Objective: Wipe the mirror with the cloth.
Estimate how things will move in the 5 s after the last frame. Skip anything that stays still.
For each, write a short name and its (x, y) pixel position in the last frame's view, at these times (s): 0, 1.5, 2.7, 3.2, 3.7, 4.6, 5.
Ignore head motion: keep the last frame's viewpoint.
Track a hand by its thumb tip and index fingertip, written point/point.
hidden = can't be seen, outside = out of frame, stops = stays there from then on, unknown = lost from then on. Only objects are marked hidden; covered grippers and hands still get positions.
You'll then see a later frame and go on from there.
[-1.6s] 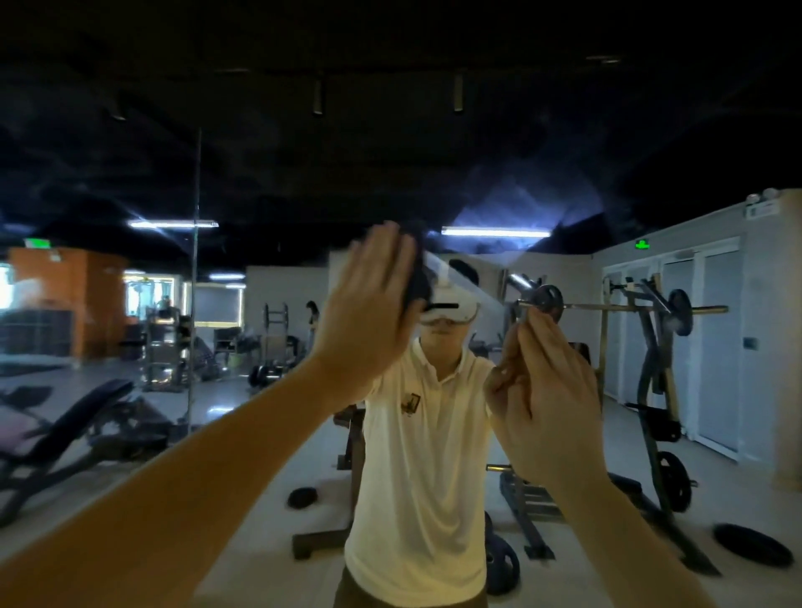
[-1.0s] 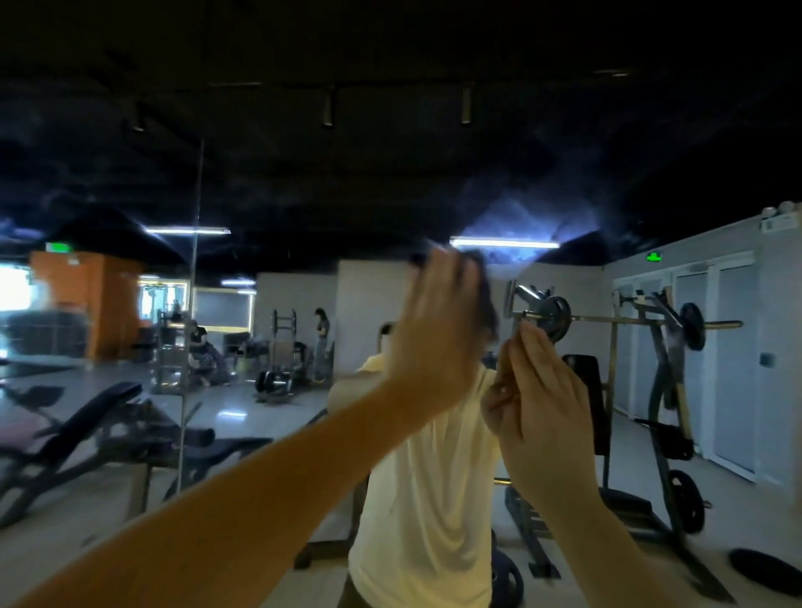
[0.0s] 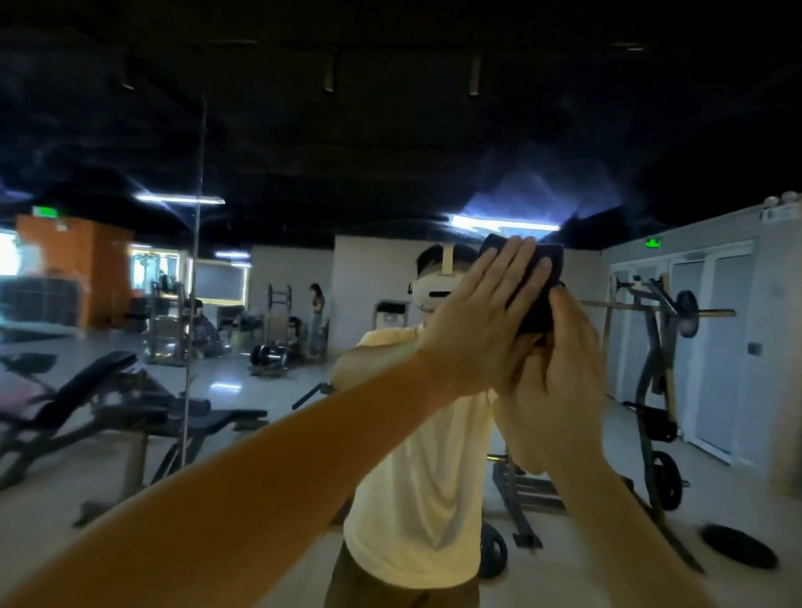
black cloth: (526, 278) (332, 469) (383, 411) (293, 467) (427, 550) (418, 579) outside
left hand: (536, 329)/(535, 263) (356, 492)/(313, 437) (412, 439)/(382, 380) (312, 500)/(298, 434) (436, 597)/(442, 529) outside/(421, 551) outside/(319, 586)
right hand: (543, 339)/(555, 292) (515, 526)/(520, 450) (455, 545)/(485, 468) (429, 607)/(448, 522) outside/(470, 535) outside/(529, 565) outside/(528, 587)

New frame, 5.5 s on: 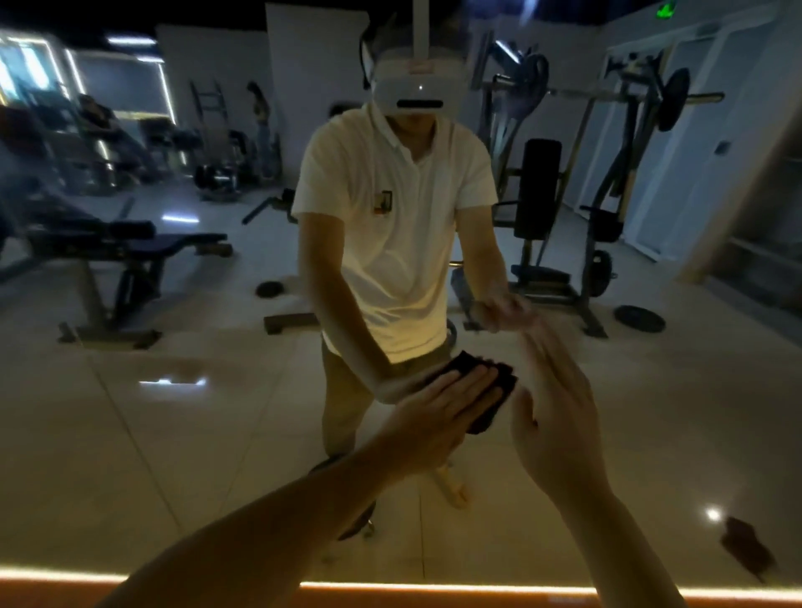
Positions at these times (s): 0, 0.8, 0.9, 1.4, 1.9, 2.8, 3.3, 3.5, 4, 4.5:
black cloth: (479, 389) (627, 378) (599, 367) (515, 313) (446, 229) (609, 150) outside outside outside outside
left hand: (460, 419)/(485, 374) (613, 412)/(644, 365) (588, 400)/(616, 353) (531, 339)/(501, 288) (446, 273)/(456, 185) (616, 196)/(637, 94) (784, 8)/outside (733, 33)/outside outside outside
right hand: (523, 386)/(529, 332) (700, 379)/(713, 311) (704, 377)/(725, 306) (623, 381)/(665, 301) (658, 274)/(697, 181) outside outside outside outside outside

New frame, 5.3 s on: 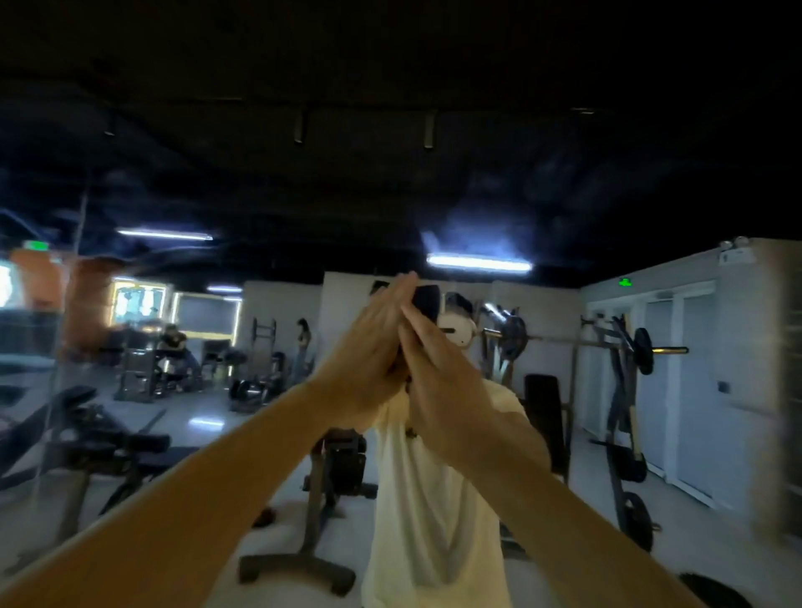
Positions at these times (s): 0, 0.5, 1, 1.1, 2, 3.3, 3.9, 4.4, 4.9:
black cloth: (417, 305) (447, 321) (704, 304) (615, 314) (543, 428) (600, 459) (705, 464) (778, 417) (735, 398)
left hand: (424, 348)/(415, 287) (433, 362)/(424, 305) (535, 357)/(513, 297) (532, 350)/(514, 298) (522, 386)/(513, 335) (568, 466)/(535, 402) (566, 472)/(537, 403) (572, 472)/(539, 401) (586, 445)/(565, 381)
right hand: (384, 359)/(395, 341) (456, 351)/(454, 310) (674, 329)/(711, 271) (579, 341)/(607, 279) (525, 460)/(514, 409) (604, 495)/(599, 436) (737, 467)/(709, 435) outside (742, 402)/(738, 391)

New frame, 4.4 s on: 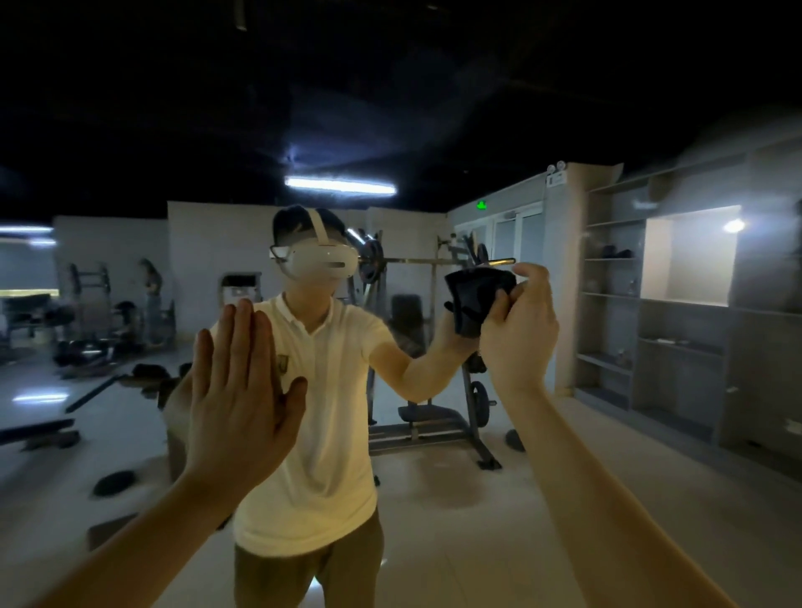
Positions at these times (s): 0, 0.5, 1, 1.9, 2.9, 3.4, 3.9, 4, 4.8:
black cloth: (479, 298) (444, 286) (346, 335) (472, 361) (475, 460) (400, 495) (374, 431) (300, 468) (277, 589)
left hand: (300, 379)/(253, 312) (312, 350)/(280, 287) (298, 360)/(277, 294) (287, 450)/(274, 380) (303, 499)/(278, 425) (293, 491)/(277, 426) (247, 502)/(240, 423) (222, 508)/(222, 430) (192, 561)/(210, 481)
right hand: (506, 294)/(511, 275) (448, 289)/(447, 279) (349, 341)/(350, 316) (479, 368)/(500, 353) (487, 463)/(497, 450) (402, 497)/(411, 487) (364, 435)/(382, 412) (265, 491)/(273, 461) outside/(256, 596)

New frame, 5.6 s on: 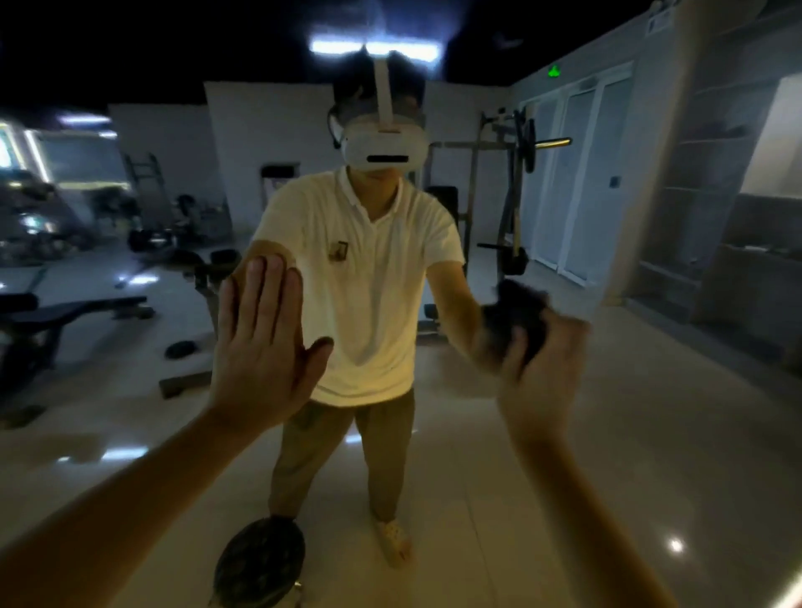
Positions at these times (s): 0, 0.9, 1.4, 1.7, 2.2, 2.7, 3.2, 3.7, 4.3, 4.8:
black cloth: (516, 321) (519, 345) (568, 406) (393, 460) (514, 298) (535, 65) outside outside outside outside
left hand: (325, 335)/(284, 267) (341, 338)/(286, 269) (355, 358)/(290, 273) (358, 359)/(283, 275) (418, 291)/(365, 214) (421, 242)/(356, 150) (383, 123)/outside (379, 170)/(301, 36) (365, 170)/(292, 47) (479, 135)/(462, 26)
right hand: (519, 331)/(535, 317) (524, 359)/(546, 338) (537, 401)/(527, 407) (396, 479)/(399, 457) (518, 310)/(517, 286) (527, 112)/(543, 59) outside outside outside outside

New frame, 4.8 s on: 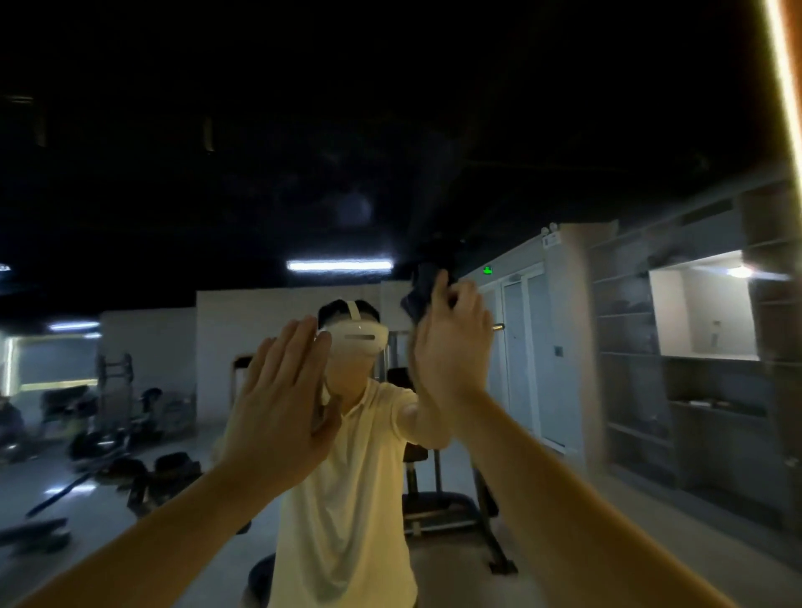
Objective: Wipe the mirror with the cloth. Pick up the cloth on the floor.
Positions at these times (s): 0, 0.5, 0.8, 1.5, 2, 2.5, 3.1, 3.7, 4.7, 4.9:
black cloth: (426, 292) (439, 289) (415, 529) outside outside outside outside hidden hidden hidden
left hand: (337, 397)/(318, 332) (369, 386)/(344, 332) (367, 426)/(356, 364) (357, 580)/(338, 497) outside/(313, 554) outside outside unknown
right hand: (427, 310)/(446, 278) (445, 320)/(447, 271) (414, 564)/(390, 525) outside outside outside outside unknown

